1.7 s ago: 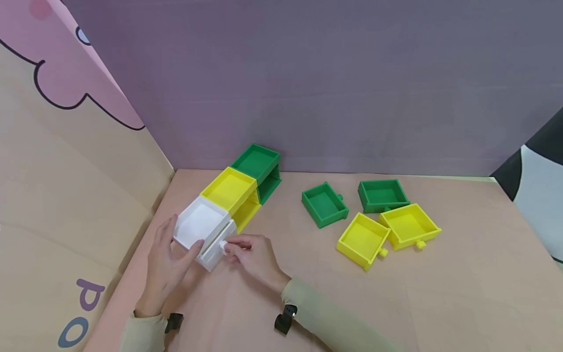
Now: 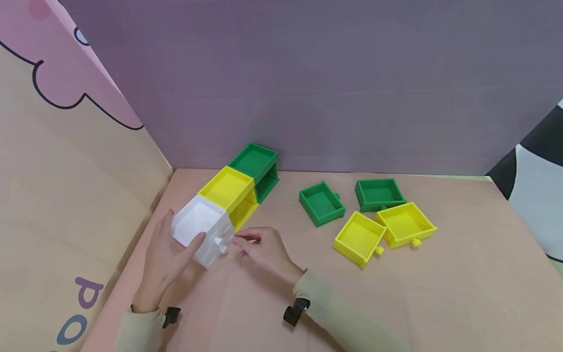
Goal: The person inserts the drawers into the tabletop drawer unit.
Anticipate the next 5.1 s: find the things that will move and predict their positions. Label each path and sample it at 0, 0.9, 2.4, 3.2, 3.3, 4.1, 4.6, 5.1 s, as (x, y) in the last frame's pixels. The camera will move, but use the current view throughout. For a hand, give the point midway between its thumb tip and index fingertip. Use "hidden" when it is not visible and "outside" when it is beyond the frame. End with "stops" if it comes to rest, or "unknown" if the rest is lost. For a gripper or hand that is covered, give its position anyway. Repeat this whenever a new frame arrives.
left hand: (201, 220) (218, 212) (229, 202) (230, 198) stops
right hand: (246, 235) (274, 232) (360, 237) (388, 243) (387, 244) (385, 246) (386, 245) (389, 243)

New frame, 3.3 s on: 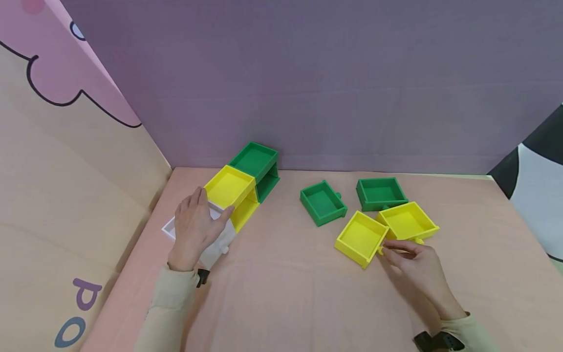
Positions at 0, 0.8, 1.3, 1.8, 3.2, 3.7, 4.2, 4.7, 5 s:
yellow drawer: (362, 239) (361, 238) (361, 239) (363, 238) (316, 237) (300, 233) (282, 231) (267, 230) (262, 230)
right hand: (389, 244) (386, 246) (388, 245) (391, 243) (347, 239) (331, 235) (313, 232) (297, 230) (292, 229)

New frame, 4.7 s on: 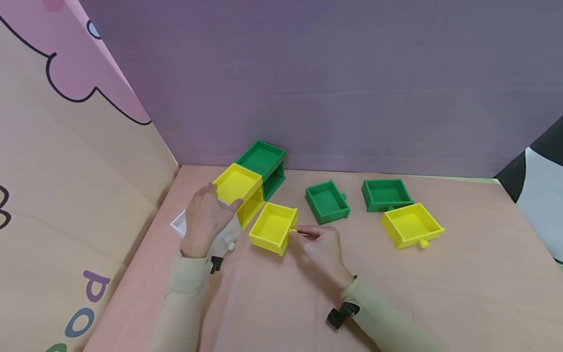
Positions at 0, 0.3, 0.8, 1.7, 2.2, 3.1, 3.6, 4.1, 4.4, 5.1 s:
yellow drawer: (274, 228) (269, 227) (265, 223) (263, 216) (261, 215) stops
right hand: (303, 229) (298, 227) (293, 225) (290, 217) (289, 216) (287, 215) stops

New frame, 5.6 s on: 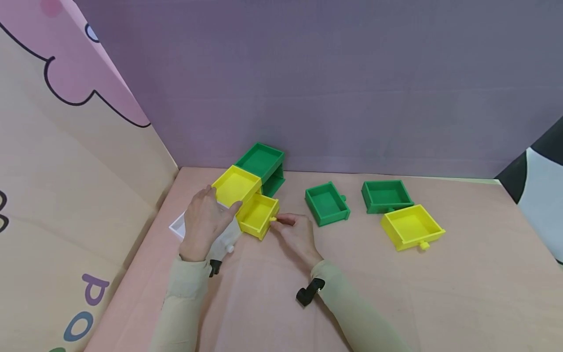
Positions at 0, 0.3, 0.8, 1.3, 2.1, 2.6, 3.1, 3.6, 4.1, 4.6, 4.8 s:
right hand: (283, 218) (283, 218) (283, 220) (280, 220) (276, 217) (271, 215) (269, 213) (267, 212) (268, 212) (273, 212) (277, 213)

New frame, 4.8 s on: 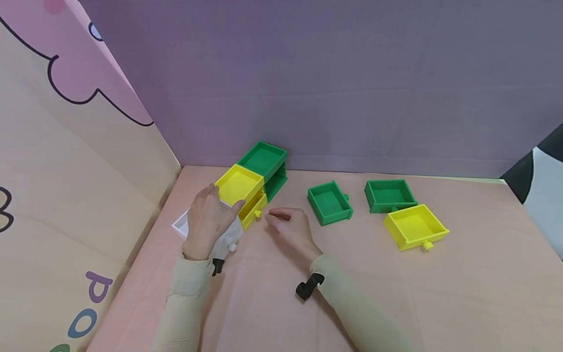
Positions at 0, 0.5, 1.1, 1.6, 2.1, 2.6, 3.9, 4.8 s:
right hand: (279, 212) (287, 216) (306, 221) (331, 220) (359, 228) (394, 236) (435, 242) (439, 239)

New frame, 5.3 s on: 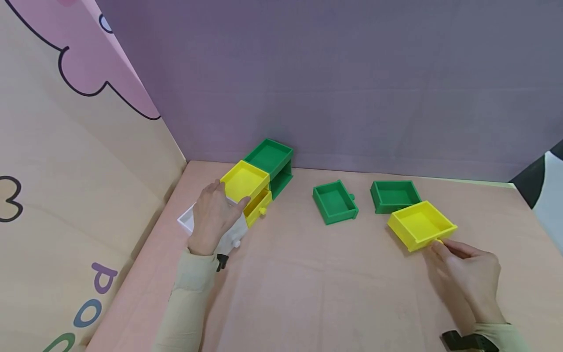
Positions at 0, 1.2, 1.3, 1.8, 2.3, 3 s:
yellow drawer: (421, 225) (393, 216) (389, 215) (374, 213) (359, 212) (339, 214)
right hand: (445, 238) (416, 229) (412, 228) (397, 225) (382, 223) (365, 224)

